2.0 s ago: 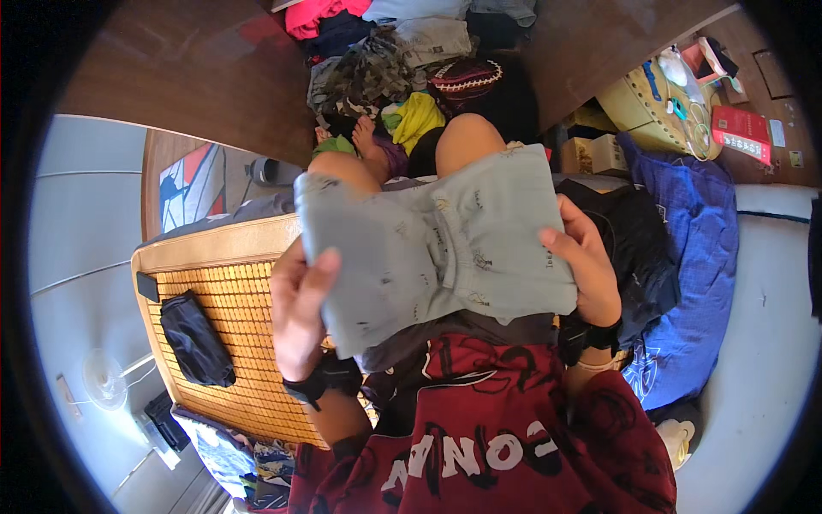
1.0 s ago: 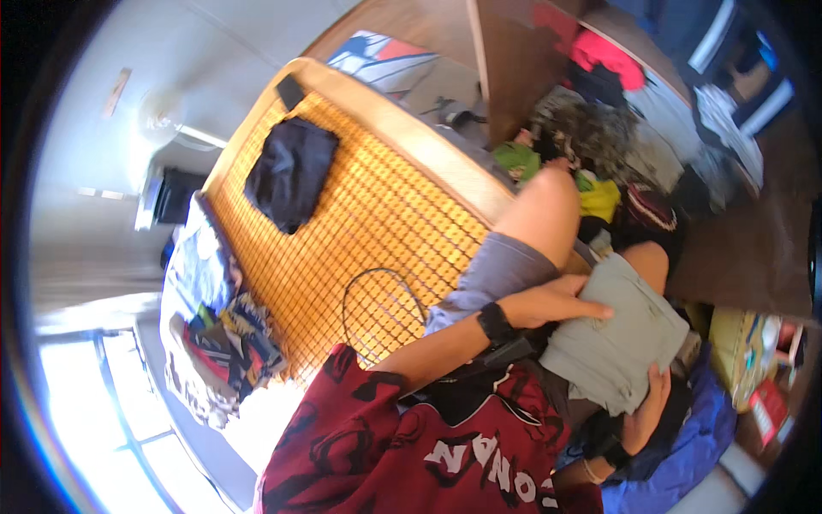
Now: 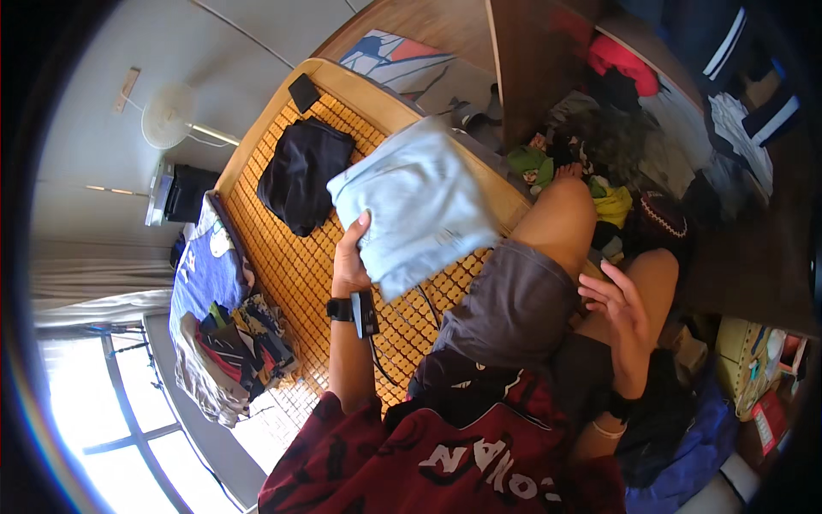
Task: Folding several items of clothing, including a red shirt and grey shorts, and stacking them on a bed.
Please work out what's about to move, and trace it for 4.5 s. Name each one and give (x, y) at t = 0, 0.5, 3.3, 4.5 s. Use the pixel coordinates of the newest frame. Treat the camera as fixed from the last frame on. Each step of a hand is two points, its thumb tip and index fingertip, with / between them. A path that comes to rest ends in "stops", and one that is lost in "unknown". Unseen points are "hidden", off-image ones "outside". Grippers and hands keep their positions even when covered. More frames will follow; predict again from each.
light blue printed pajama pants: (414, 206) (398, 219) stops
light blue printed long-sleeve shirt: hidden hidden (725, 197) (640, 314)
left hand: (364, 213)/(383, 204) (339, 246)/(349, 242) (636, 123)/(628, 118) (615, 286)/(613, 286)
right hand: (612, 304)/(605, 263) (598, 293)/(589, 281) (774, 186)/(770, 180) (696, 294)/(698, 300)

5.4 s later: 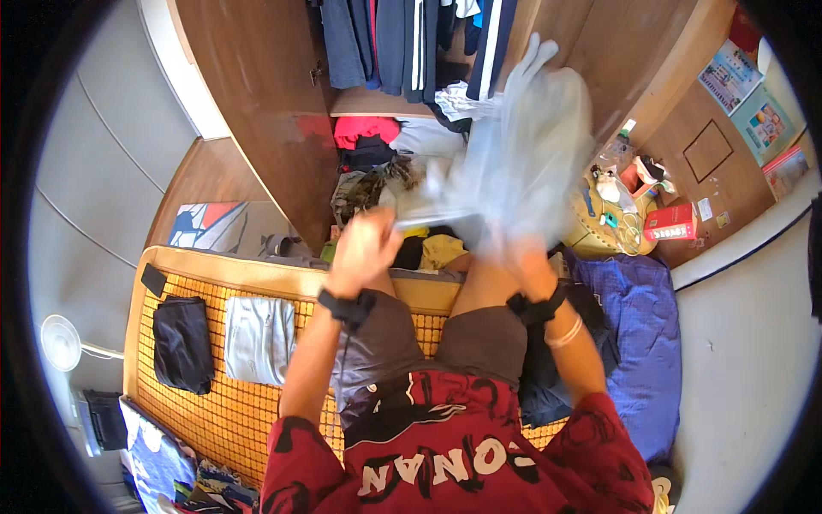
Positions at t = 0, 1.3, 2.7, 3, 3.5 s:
light blue printed long-sleeve shirt: (514, 167) (457, 295) (573, 320) (514, 321) (471, 302)
left hand: (398, 233)/(390, 231) (453, 293)/(455, 300) (527, 292)/(534, 261) (477, 293)/(491, 277) (424, 277)/(432, 262)
right hand: (496, 230)/(492, 210) (478, 296)/(476, 287) (714, 237)/(664, 247) (599, 280)/(581, 287) (516, 295)/(513, 265)

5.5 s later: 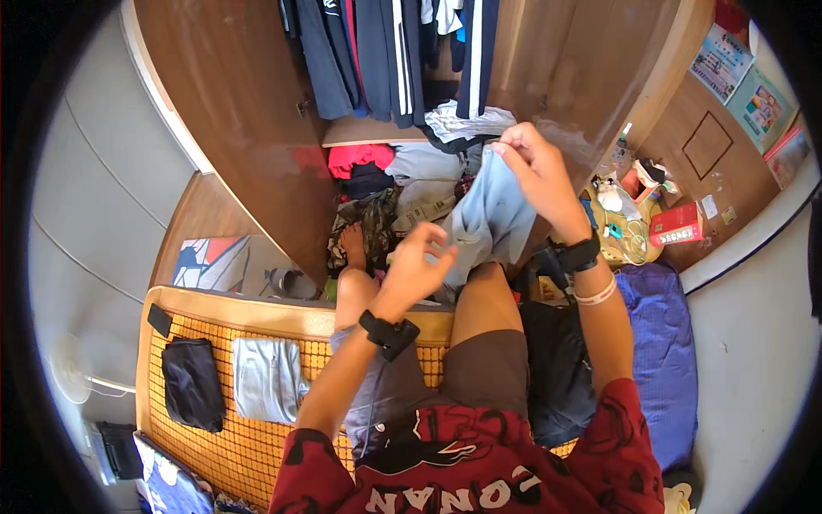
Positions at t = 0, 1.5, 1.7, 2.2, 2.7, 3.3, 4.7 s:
light blue printed long-sleeve shirt: (488, 221) (416, 292) (428, 342) (431, 347) (421, 344) stops
left hand: (453, 255)/(444, 238) (344, 393)/(341, 388) (365, 416)/(355, 414) (316, 384)/(312, 392) (267, 365)/(280, 358) (317, 371)/(288, 355) (392, 414)/(396, 399)
right hand: (495, 147)/(502, 146) (517, 368)/(538, 363) (507, 388)/(523, 389) (549, 333)/(564, 326) (566, 331)/(571, 327) (571, 339)/(577, 327) (508, 392)/(504, 378)

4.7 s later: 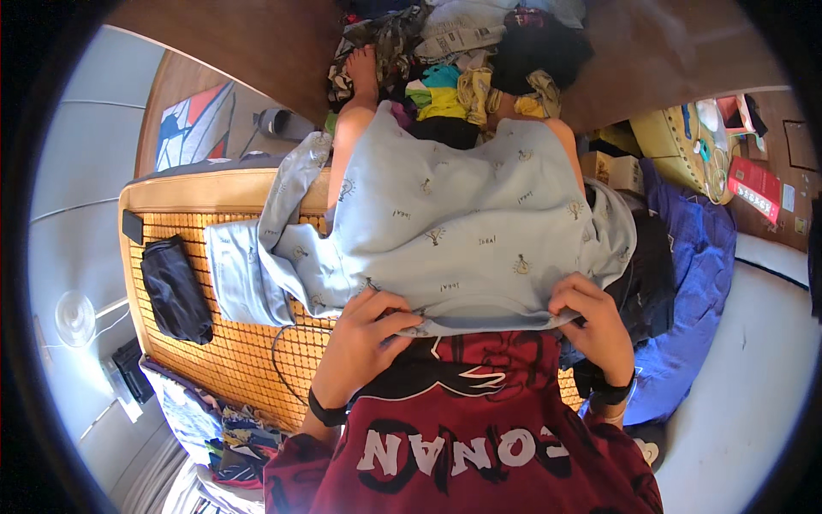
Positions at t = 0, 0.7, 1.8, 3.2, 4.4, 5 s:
light blue printed long-sleeve shirt: (456, 231) (503, 245) (778, 253) (701, 183) (616, 160) (604, 171)
right hand: (557, 325)/(558, 309) (678, 253)/(678, 263) unknown

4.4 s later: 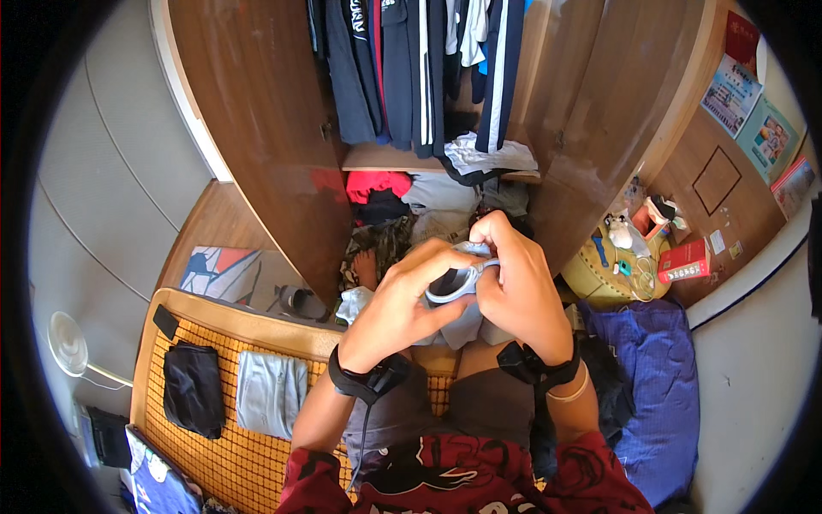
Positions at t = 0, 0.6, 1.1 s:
light blue printed long-sleeve shirt: (459, 285) (471, 296) (446, 294)
left hand: (466, 303)/(478, 261) (452, 322)/(444, 299) (415, 289)/(418, 263)
right hand: (496, 265)/(484, 242) (503, 263)/(496, 252) (484, 278)/(472, 263)

